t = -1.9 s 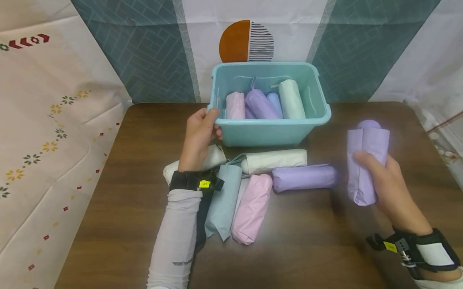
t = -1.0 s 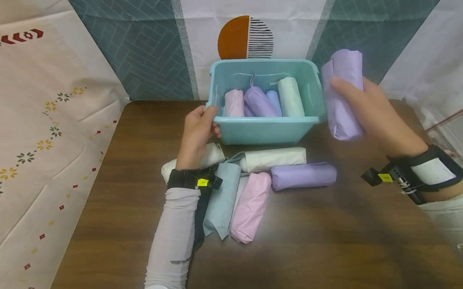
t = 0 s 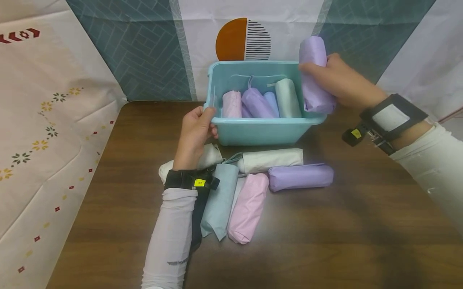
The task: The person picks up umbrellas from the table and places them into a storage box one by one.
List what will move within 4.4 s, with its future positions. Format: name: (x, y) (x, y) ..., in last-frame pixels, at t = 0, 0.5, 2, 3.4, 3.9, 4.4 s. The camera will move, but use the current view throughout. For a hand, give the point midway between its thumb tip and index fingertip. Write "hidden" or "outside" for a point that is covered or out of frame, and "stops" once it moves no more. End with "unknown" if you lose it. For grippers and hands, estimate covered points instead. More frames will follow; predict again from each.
lavender folded umbrella: (316, 76) (299, 83) (281, 97) (276, 101) stops
right hand: (309, 67) (287, 78) (277, 83) (273, 90) (274, 89) (280, 79)

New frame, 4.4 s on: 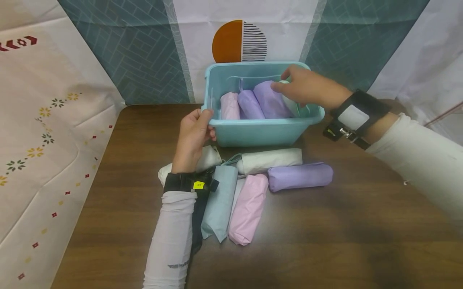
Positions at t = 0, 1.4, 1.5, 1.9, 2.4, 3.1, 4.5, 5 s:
right hand: (276, 80) (305, 100) (306, 102) (309, 111) (314, 130) (315, 155) (314, 167) (311, 173)

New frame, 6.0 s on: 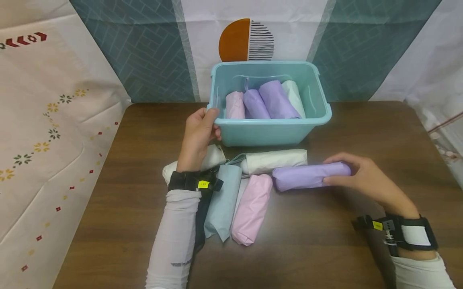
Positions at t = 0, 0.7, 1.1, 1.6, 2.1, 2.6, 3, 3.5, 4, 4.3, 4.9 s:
lavender folded umbrella: (312, 176) (325, 169) (330, 165) (327, 160) (323, 159) (321, 154) (323, 154) (340, 145) (348, 131) (349, 121) (344, 97)
right hand: (326, 171) (339, 160) (341, 153) (332, 147) (318, 154) (313, 152) (319, 144) (336, 133) (346, 118) (347, 107) (342, 82)

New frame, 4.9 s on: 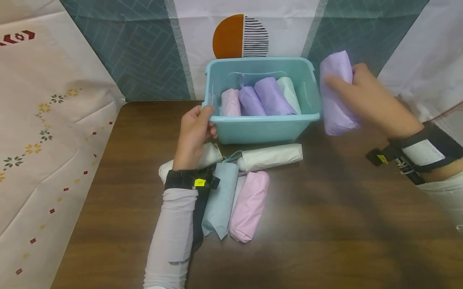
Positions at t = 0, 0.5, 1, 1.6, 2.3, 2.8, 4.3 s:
lavender folded umbrella: (339, 93) (328, 80) (308, 79) (298, 87) (296, 91) stops
right hand: (337, 78) (324, 66) (303, 64) (289, 78) (290, 80) stops

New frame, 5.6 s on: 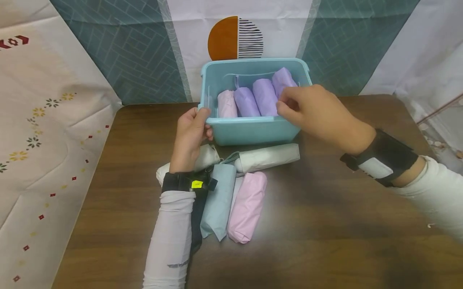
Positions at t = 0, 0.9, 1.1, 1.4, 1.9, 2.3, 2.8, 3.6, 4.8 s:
cream folded umbrella: (267, 157) (267, 157) (267, 157) (264, 158) (265, 155) (270, 152) (287, 149) (313, 151) (320, 149)
right hand: (283, 107) (277, 152) (269, 154) (261, 160) (260, 154) (266, 152) (283, 152) (311, 146) (312, 144)

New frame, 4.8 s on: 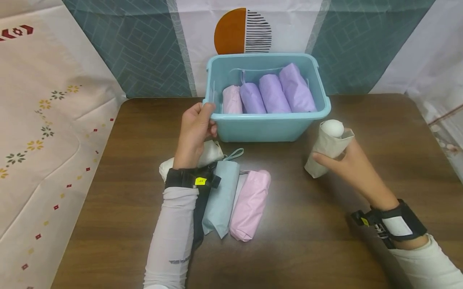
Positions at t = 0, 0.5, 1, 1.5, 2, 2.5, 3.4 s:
cream folded umbrella: (328, 149) (328, 150) (332, 141) (335, 119) (332, 90) (312, 76) hidden
right hand: (319, 144) (319, 142) (324, 131) (326, 105) (322, 76) (296, 66) unknown

